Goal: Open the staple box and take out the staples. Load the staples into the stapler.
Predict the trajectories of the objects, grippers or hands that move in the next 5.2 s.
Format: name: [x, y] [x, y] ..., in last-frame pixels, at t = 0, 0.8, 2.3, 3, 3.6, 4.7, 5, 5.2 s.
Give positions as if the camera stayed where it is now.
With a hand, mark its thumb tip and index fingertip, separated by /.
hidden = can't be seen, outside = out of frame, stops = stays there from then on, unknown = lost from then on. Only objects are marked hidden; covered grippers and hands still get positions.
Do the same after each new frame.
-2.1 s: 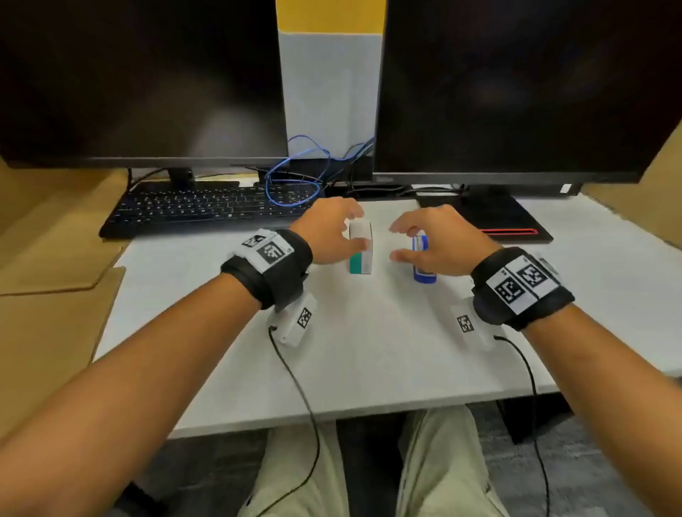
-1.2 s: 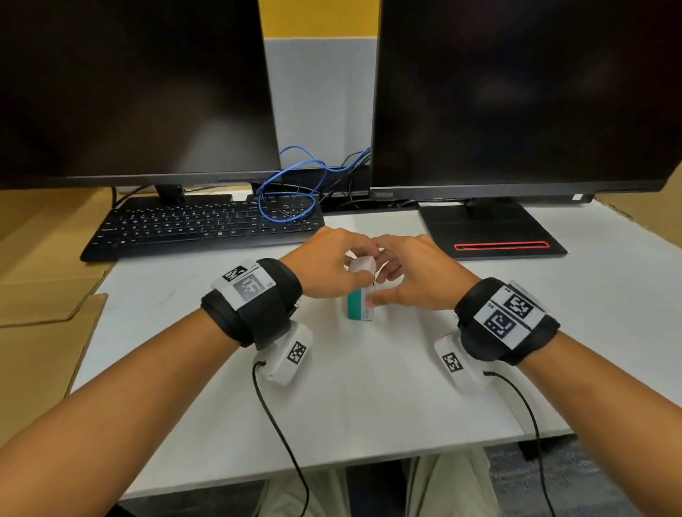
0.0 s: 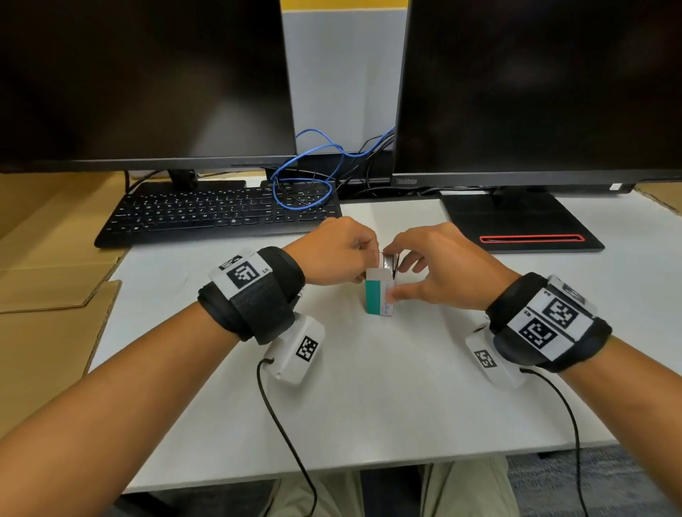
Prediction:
small white and teal staple box: [379, 292] [380, 293] [386, 285] [382, 282] [384, 284] [373, 281] stops
blue stapler: [457, 286] [457, 286] [457, 286] [457, 286] [457, 286] [453, 321] [452, 345] [448, 356]
silver strip of staples: hidden [382, 268] [408, 283] [426, 271] [468, 259] [493, 337] [487, 351] [476, 366]
left hand: [370, 256]/[372, 270] [385, 279]/[378, 258] [402, 261]/[401, 223] [388, 262]/[395, 250] [391, 263]/[390, 250] [423, 309]/[433, 284] [436, 343]/[438, 304] [437, 346]/[434, 325]
right hand: [382, 296]/[385, 258] [379, 266]/[387, 258] [401, 269]/[396, 263] [418, 262]/[417, 243] [464, 246]/[462, 232] [470, 330]/[443, 328] [468, 345]/[471, 347] [464, 362]/[450, 330]

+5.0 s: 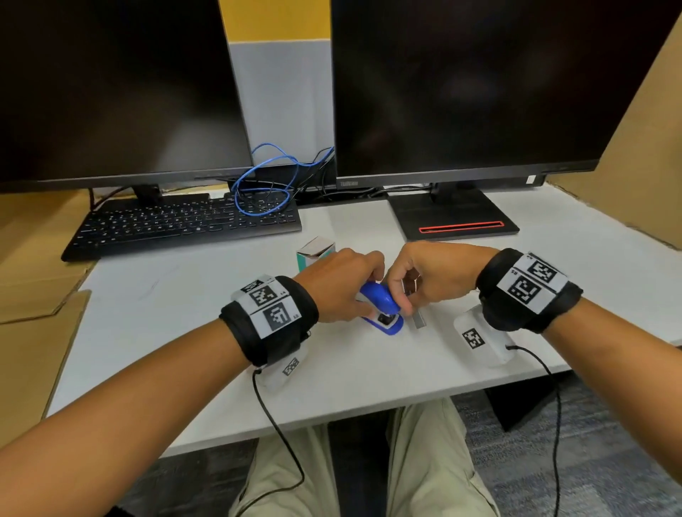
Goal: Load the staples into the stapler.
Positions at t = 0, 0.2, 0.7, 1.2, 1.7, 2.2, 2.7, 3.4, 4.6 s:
blue stapler: [380, 306] [380, 320] [354, 334] [336, 336] [337, 336] [347, 337] [351, 339] [350, 354] [347, 349]
silver strip of staples: [417, 314] [409, 328] [401, 335] [409, 329] [411, 328] [394, 299] [372, 309] [362, 315] hidden
left hand: [376, 313]/[377, 282] [377, 315]/[376, 300] [354, 291]/[334, 285] [262, 322]/[271, 314] [261, 334]/[272, 333] [330, 331]/[337, 290] [333, 324]/[357, 302] [330, 326]/[362, 299] [290, 341]/[295, 316]
right hand: [403, 313]/[404, 313] [398, 326]/[388, 302] [383, 327]/[379, 318] [387, 322]/[380, 313] [389, 321]/[384, 314] [394, 289]/[381, 283] [377, 304]/[371, 299] [376, 313]/[372, 312] [387, 323]/[380, 314]

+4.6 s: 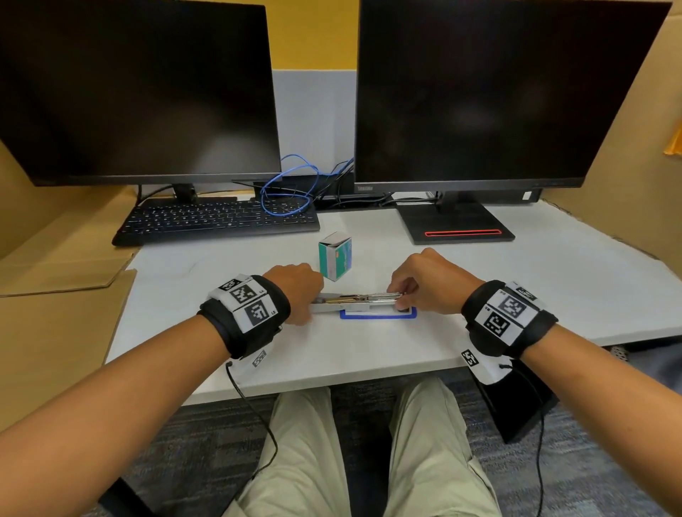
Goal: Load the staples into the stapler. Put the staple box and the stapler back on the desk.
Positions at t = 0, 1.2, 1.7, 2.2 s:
small white and teal staple box: [335, 257] [335, 257] [348, 249] [344, 258]
blue stapler: [365, 305] [390, 305] [390, 294] [387, 273]
left hand: [312, 314]/[315, 295] [393, 307]/[402, 293] [352, 250]/[351, 231] [343, 257]/[339, 245]
right hand: [395, 303]/[390, 296] [388, 317]/[389, 292] [372, 291]/[381, 274] [374, 269]/[383, 253]

